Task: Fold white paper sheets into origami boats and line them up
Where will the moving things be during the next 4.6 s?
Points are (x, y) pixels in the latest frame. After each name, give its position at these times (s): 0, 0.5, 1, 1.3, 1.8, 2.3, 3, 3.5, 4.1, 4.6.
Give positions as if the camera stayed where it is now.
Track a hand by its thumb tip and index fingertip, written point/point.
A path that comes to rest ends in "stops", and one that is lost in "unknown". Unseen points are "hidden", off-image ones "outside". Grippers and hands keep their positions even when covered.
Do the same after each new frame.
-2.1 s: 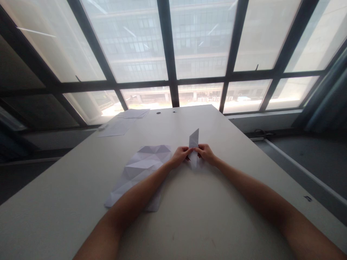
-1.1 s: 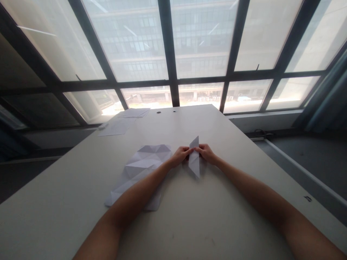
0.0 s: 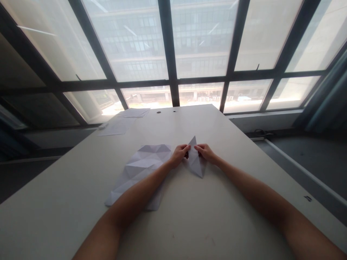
white origami paper boat: (194, 157) (194, 153) (195, 153) (194, 153) (193, 151) (192, 147) (192, 151) (192, 151) (192, 151) (192, 147)
left hand: (192, 145)/(190, 152) (196, 149)/(191, 155) (195, 150)/(192, 149) (195, 148)/(194, 148) (193, 146)/(192, 142) (190, 148)/(190, 142) (194, 151)/(193, 147) stops
right hand: (194, 146)/(196, 152) (195, 147)/(197, 153) (195, 146)/(199, 152) (194, 144)/(197, 153) (195, 145)/(197, 152) (197, 146)/(197, 151) (193, 150)/(194, 152) (195, 149)/(195, 152) (196, 150)/(196, 147) (195, 148)/(195, 145)

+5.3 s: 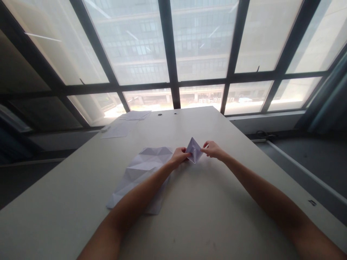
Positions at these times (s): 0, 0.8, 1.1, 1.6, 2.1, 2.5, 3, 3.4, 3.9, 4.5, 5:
white origami paper boat: (194, 151) (193, 148) (205, 134) (207, 132) stops
creased white paper sheet: (142, 178) (142, 178) (142, 178) (142, 178) (142, 178) (142, 178) (142, 178) (142, 178) (142, 178) (153, 176) (193, 170)
left hand: (191, 156)/(191, 153) (190, 146)/(190, 150) (186, 146)/(188, 148) (186, 146)/(188, 148) (187, 147)/(188, 148) (188, 147)/(189, 149) (188, 150)/(189, 149) (188, 151)/(190, 150) (181, 144)/(182, 145) (165, 138)/(167, 138) (192, 153)/(195, 150)
right hand: (201, 150)/(203, 148) (196, 147)/(197, 148) (206, 134)/(207, 133) unknown

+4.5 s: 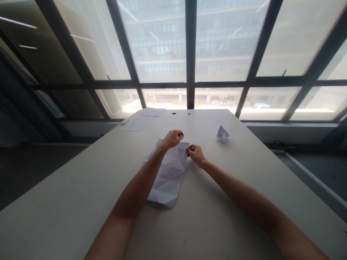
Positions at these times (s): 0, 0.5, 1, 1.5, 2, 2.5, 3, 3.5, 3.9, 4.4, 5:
creased white paper sheet: (168, 172) (208, 172) (210, 173) (210, 174) (209, 175) (209, 171) (210, 171) (210, 171) (211, 168) (211, 162) (211, 160)
left hand: (182, 137)/(184, 137) (208, 155)/(211, 152) (200, 157)/(202, 153) (211, 162)/(213, 153) (207, 167)/(207, 154) (206, 165)/(206, 154) (207, 170)/(208, 154) (207, 168)/(207, 155) (206, 163)/(206, 158) (202, 155)/(201, 155) (200, 150)/(198, 152)
right hand: (186, 150)/(187, 151) (221, 148)/(221, 151) (223, 150)/(221, 150) (216, 155)/(212, 149) (209, 162)/(210, 151) (212, 160)/(210, 151) (212, 169)/(210, 154) (212, 168)/(209, 155) (214, 162)/(210, 159) (217, 158)/(215, 161) (221, 152)/(221, 151)

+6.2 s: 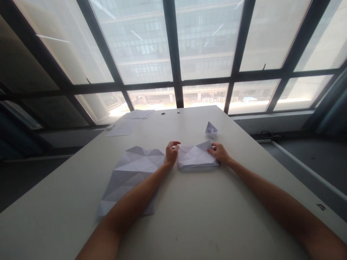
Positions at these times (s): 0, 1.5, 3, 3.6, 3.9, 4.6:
left hand: (178, 146)/(181, 144) (197, 162)/(198, 152) unknown
right hand: (208, 150)/(207, 149) (201, 157)/(200, 148) (195, 166)/(193, 152) (197, 162)/(194, 151) (200, 158)/(198, 149) (201, 157)/(200, 149)

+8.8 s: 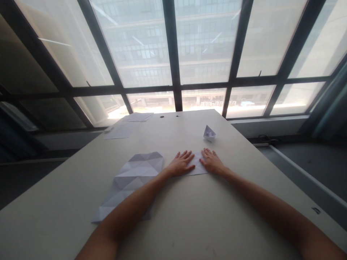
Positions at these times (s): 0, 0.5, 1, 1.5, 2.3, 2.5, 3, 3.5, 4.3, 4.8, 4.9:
left hand: (195, 166)/(195, 155) (195, 166)/(194, 154) (195, 165)/(194, 154) (183, 159)/(188, 151) (189, 160)/(189, 152) (190, 161)/(190, 151) (190, 161)/(190, 152) (190, 161)/(190, 153) (193, 165)/(195, 156) unknown
right hand: (200, 160)/(201, 151) (197, 165)/(194, 155) (199, 161)/(198, 152) (200, 159)/(202, 151) stops

